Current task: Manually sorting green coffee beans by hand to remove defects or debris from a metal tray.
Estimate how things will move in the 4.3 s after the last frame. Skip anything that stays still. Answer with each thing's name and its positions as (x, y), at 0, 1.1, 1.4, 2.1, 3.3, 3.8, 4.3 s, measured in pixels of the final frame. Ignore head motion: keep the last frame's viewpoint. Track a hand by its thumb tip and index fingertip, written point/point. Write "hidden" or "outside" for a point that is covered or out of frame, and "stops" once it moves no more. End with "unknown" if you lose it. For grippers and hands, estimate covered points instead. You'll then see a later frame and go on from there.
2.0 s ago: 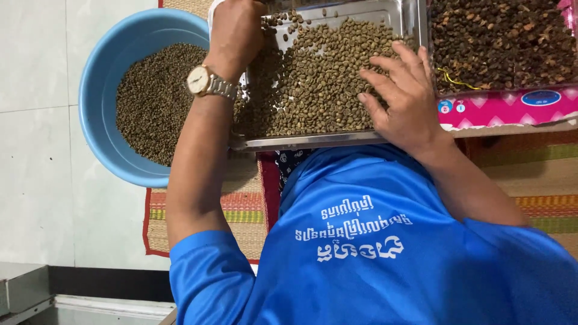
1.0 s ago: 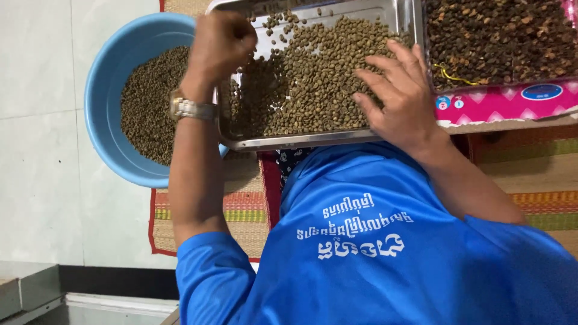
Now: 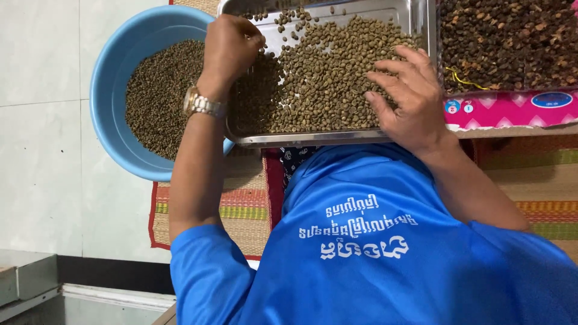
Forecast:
left hand: (257, 36)/(259, 33) (277, 14)/(276, 21) (290, 36)/(297, 31) outside/(216, 5) (306, 4)/(307, 11) unknown
right hand: (371, 92)/(369, 77) (372, 93)/(369, 78) (370, 94)/(368, 78) (369, 92)/(367, 77) (367, 94)/(367, 80) (372, 106)/(369, 71) (353, 104)/(352, 89)

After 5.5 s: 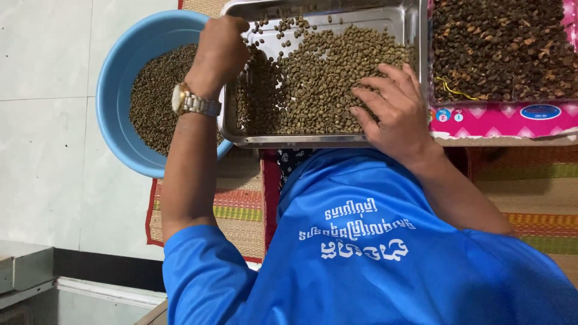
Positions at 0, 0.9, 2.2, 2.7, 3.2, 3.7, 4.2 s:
left hand: (235, 42)/(248, 28) (242, 35)/(237, 41) (235, 25)/(247, 28) (243, 24)/(249, 25) (230, 48)/(242, 43) (232, 43)/(245, 45) (238, 65)/(257, 42)
right hand: (356, 107)/(354, 92) (356, 108)/(355, 93) (493, 0)/outside (530, 19)/outside (415, 81)/(418, 70) (370, 117)/(366, 102) (369, 116)/(367, 102)

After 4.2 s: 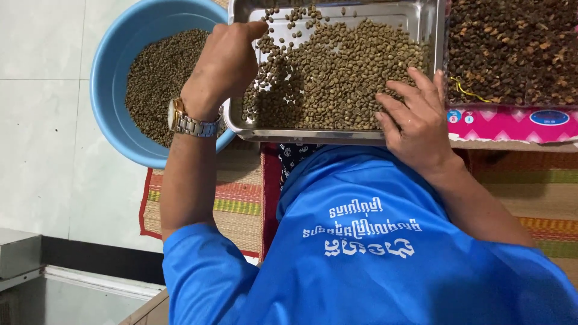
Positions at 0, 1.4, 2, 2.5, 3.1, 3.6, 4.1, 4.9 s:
left hand: (243, 51)/(265, 27) (241, 24)/(241, 36) (366, 96)/(367, 97) (257, 39)/(265, 39) (267, 110)/(273, 87) (260, 26)/(262, 35) (264, 24)/(263, 32) (384, 74)/(379, 78)
right hand: (379, 113)/(378, 97) (382, 112)/(381, 99) (374, 70)/(360, 86) (561, 8)/(557, 3) (491, 29)/(498, 0) (365, 101)/(364, 84) (363, 101)/(361, 85) (393, 61)/(371, 69)

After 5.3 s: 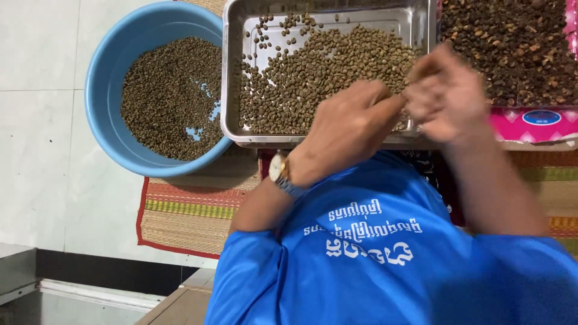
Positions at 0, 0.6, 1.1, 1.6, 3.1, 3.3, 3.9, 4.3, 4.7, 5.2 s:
pile of green coffee beans: (331, 76) (331, 76) (331, 76) (331, 76) (331, 76) (331, 76) (342, 70) (339, 69) (342, 65) (350, 60)
left hand: (396, 108)/(397, 103) (301, 113)/(306, 108) (268, 36)/(267, 38) (242, 16)/(252, 24) (393, 129)/(397, 120) (371, 135)/(372, 129) (282, 119)/(280, 114) (278, 120)/(276, 116) (283, 123)/(282, 119) (294, 124)/(291, 117)

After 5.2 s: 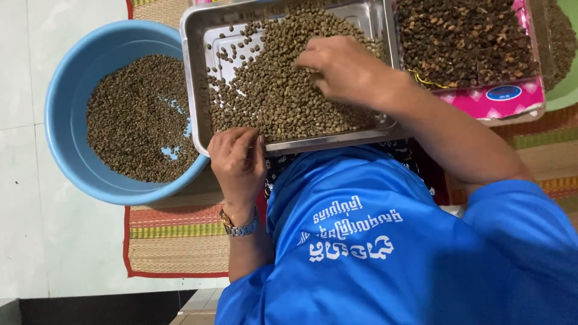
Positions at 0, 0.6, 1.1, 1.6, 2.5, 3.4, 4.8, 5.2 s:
left hand: (262, 138)/(258, 131) (316, 121)/(319, 116) (229, 107)/(227, 89) (219, 140)/(217, 134) (224, 144)/(216, 135) (222, 144)/(212, 137) (223, 146)/(212, 138) (215, 109)/(214, 110)
right hand: (321, 78)/(299, 69) (374, 90)/(362, 83) (361, 112)/(359, 104) (325, 99)/(321, 95) (297, 75)/(276, 79) (252, 81)/(253, 83) (239, 82)/(232, 74) (297, 76)/(288, 67)

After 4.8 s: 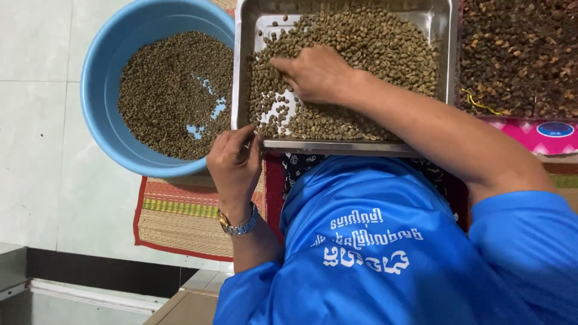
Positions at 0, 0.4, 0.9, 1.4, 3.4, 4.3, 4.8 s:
pile of green coffee beans: (346, 78) (347, 80) (342, 79) (341, 79) (362, 79) (351, 76) (350, 76)
left hand: (261, 135)/(252, 126) (261, 98)/(260, 99) (280, 124)/(282, 110) (295, 126)/(294, 120) (292, 119)/(293, 117) stops
right hand: (285, 73)/(279, 64) (348, 77)/(340, 66) (300, 59)/(293, 61) (315, 51)/(302, 46) unknown

